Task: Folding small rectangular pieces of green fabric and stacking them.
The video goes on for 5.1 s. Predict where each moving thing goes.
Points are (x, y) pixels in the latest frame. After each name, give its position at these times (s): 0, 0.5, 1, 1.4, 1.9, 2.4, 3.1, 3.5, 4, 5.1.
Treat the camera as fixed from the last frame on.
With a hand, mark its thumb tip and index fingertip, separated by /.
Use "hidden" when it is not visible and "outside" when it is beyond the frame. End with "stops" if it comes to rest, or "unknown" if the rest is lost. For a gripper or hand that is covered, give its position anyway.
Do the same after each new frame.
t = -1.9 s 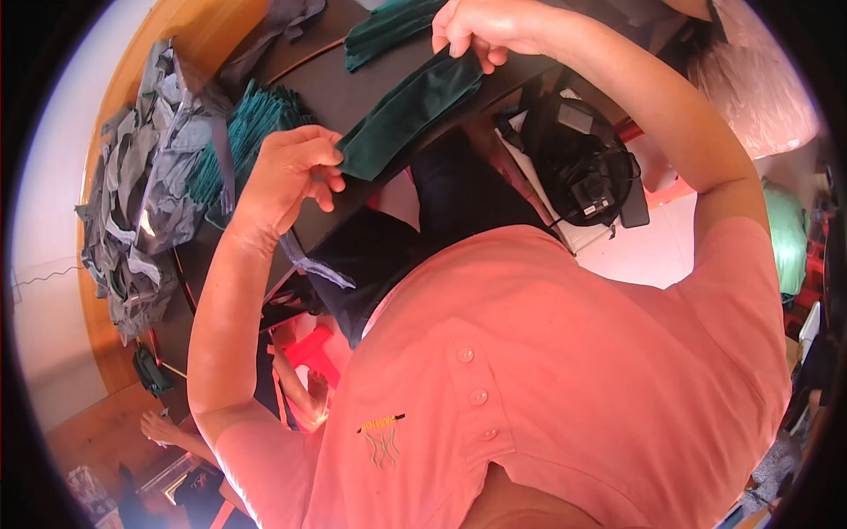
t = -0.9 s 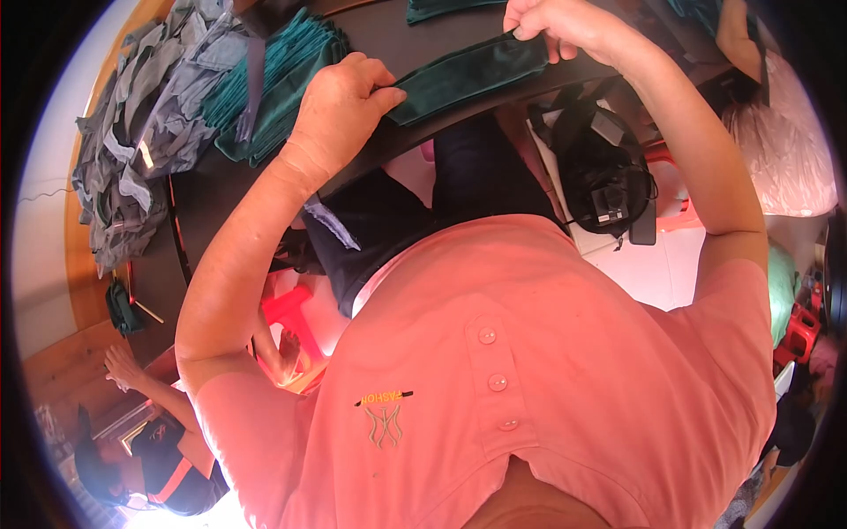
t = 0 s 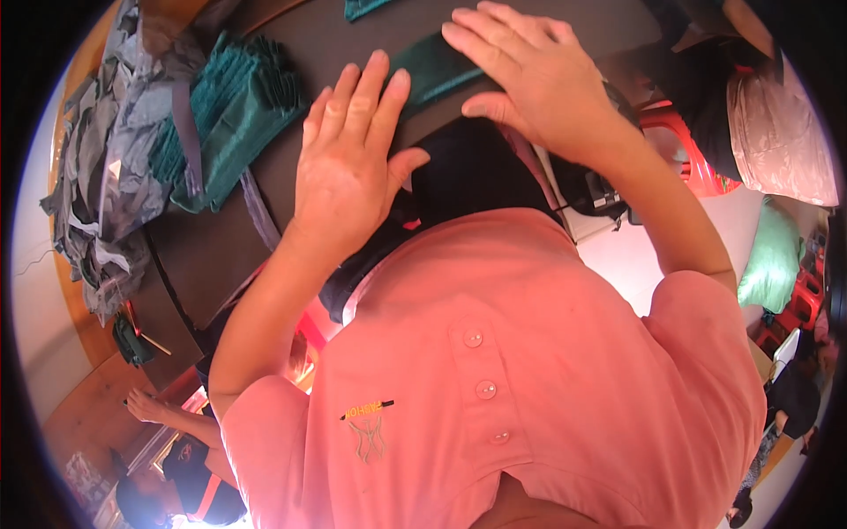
small bunch of green fabric strips: (368, 5) (368, 5) outside outside outside outside outside outside outside (409, 66)
left hand: (417, 151)/(407, 75) (380, 85)/(377, 55) outside outside (361, 0)/outside (357, 12)/outside (360, 11)/outside (358, 7)/outside outside (305, 91)/(323, 97)
right hand: (467, 96)/(458, 42) outside outside outside outside outside outside outside unknown

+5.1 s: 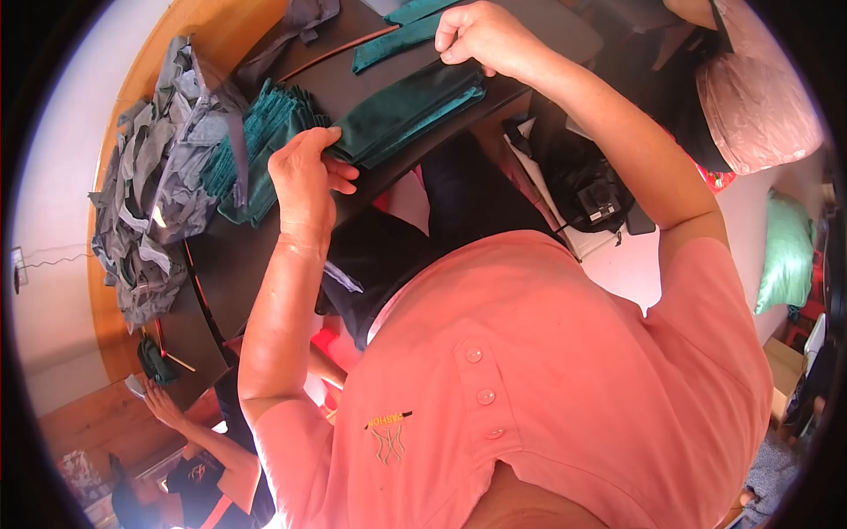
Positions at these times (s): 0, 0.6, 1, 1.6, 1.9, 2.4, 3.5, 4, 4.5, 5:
stack of green fabric strips: (418, 124) (418, 124) (418, 124) (418, 124) (426, 105) (426, 102) (428, 110) (431, 112) (432, 112) (437, 107)
small bunch of green fabric strips: (404, 106) (422, 100) (429, 97) (430, 89) hidden hidden hidden hidden hidden hidden
left hand: (327, 130)/(341, 136) (389, 125)/(393, 92) (426, 141)/(407, 82) (421, 99)/(410, 69) (428, 81)/(422, 70) (417, 87)/(408, 76) (428, 88)/(409, 86) (424, 94)/(413, 80) (426, 90)/(419, 71) (432, 90)/(401, 93)
right hand: (444, 61)/(444, 52) (446, 66)/(447, 64) (445, 67)/(449, 63) (490, 38)/(491, 38) (473, 44)/(469, 46) (470, 50)/(466, 52) (470, 69)/(461, 69) (444, 57)/(449, 57) (468, 75)/(462, 70) (481, 61)/(479, 54)

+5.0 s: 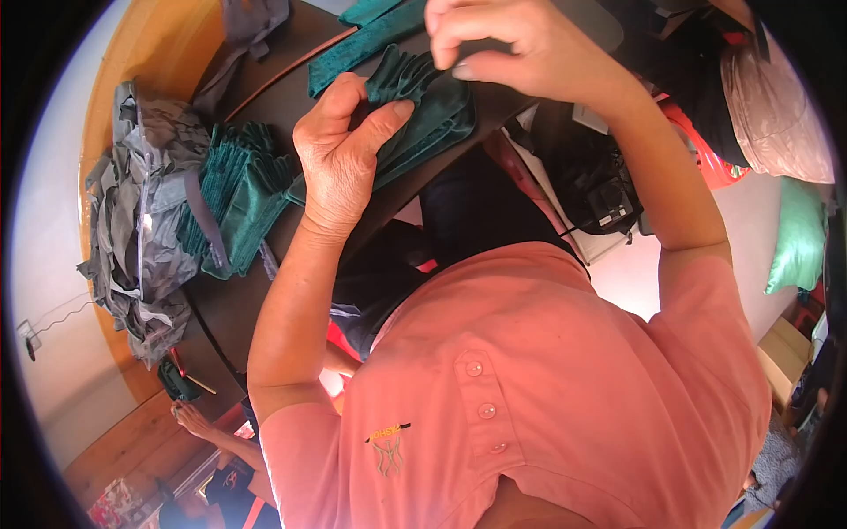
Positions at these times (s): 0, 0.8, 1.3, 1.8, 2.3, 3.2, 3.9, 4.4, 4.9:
left hand: (408, 109)/(369, 119) (415, 112)/(380, 113) (415, 115)/(376, 117) (416, 117)/(380, 116) (415, 115)/(380, 112) (407, 111)/(384, 105) (416, 116)/(396, 105) stops
right hand: (466, 72)/(461, 66) (459, 82)/(464, 79) (455, 118)/(456, 113) (453, 120)/(460, 118) (461, 82)/(468, 86) (450, 71)/(453, 66) (466, 119)/(467, 108) (478, 116)/(481, 100) (468, 127)/(462, 111)

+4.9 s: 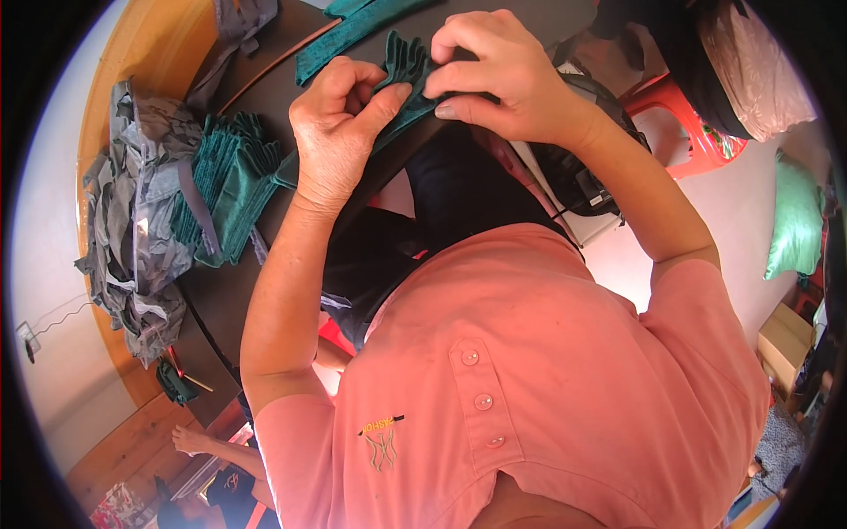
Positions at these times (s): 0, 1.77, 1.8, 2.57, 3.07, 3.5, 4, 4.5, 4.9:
left hand: (404, 93)/(384, 86) (401, 92)/(374, 81) (402, 92)/(375, 81) (400, 87)/(379, 80) (400, 89)/(380, 80) (395, 87)/(379, 79) (393, 87)/(375, 81) (378, 87)/(368, 79) (409, 94)/(388, 80)
right hand: (449, 103)/(441, 87) (463, 95)/(458, 86) (465, 93)/(459, 83) (467, 90)/(461, 84) (441, 80)/(442, 75) (429, 65)/(443, 62) (462, 62)/(463, 55) (452, 79)/(445, 74) (446, 75)/(444, 72)

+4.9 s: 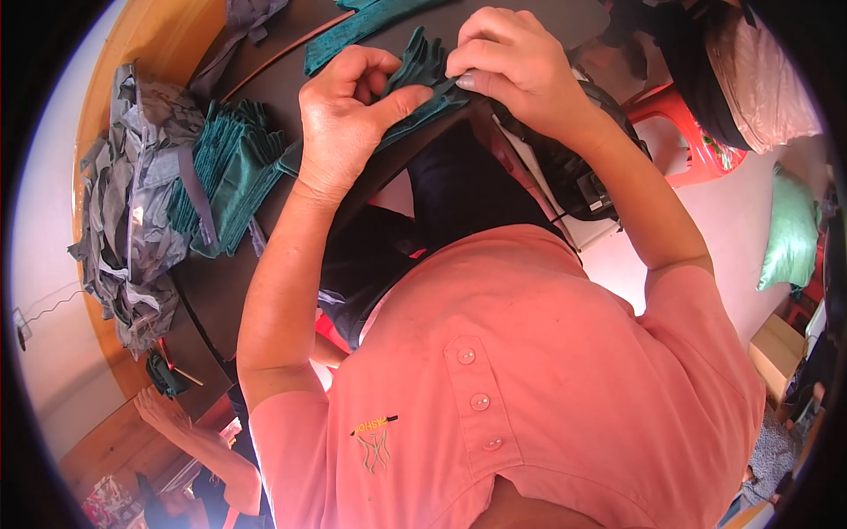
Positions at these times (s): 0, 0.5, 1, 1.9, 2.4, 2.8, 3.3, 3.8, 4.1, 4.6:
stack of green fabric strips: (408, 116) (411, 110) (389, 103) (385, 104) (401, 113) (407, 111) (404, 108) (399, 113) stops
left hand: (415, 91)/(396, 77) (405, 83)/(387, 72) (373, 65)/(367, 67) (373, 64)/(366, 75) (419, 89)/(391, 79) (411, 91)/(387, 80) (397, 92)/(379, 77) (405, 92)/(378, 77) stops
right hand: (455, 74)/(453, 71) (457, 75)/(454, 70) (443, 60)/(453, 58) (429, 61)/(418, 59) (452, 81)/(441, 76) (467, 78)/(466, 66) (461, 71)/(457, 65) (465, 106)/(463, 92) (453, 99)/(442, 94) (457, 103)/(455, 106)

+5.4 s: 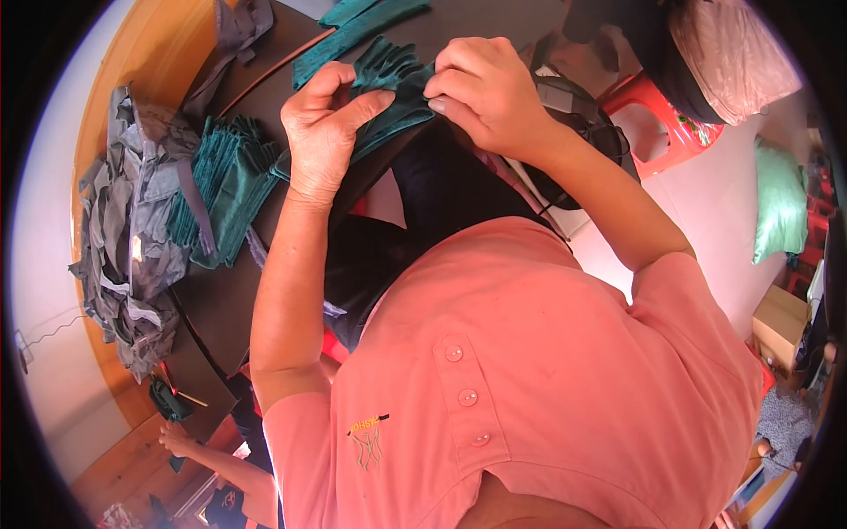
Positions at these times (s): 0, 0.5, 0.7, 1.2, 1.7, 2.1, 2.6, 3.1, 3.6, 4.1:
left hand: (390, 99)/(363, 88) (393, 99)/(365, 87) (395, 98)/(369, 85) (385, 91)/(369, 88) (380, 84)/(371, 85) (379, 84)/(368, 85) (381, 84)/(372, 84) (373, 87)/(370, 87) (375, 81)/(372, 83) (343, 102)/(334, 98)
right hand: (435, 99)/(438, 93) (417, 79)/(414, 76) (436, 95)/(436, 95) (411, 74)/(408, 67) (433, 103)/(434, 102) (426, 80)/(417, 71) (430, 92)/(426, 90) (399, 72)/(393, 64) (428, 100)/(425, 92) (413, 98)/(407, 91)

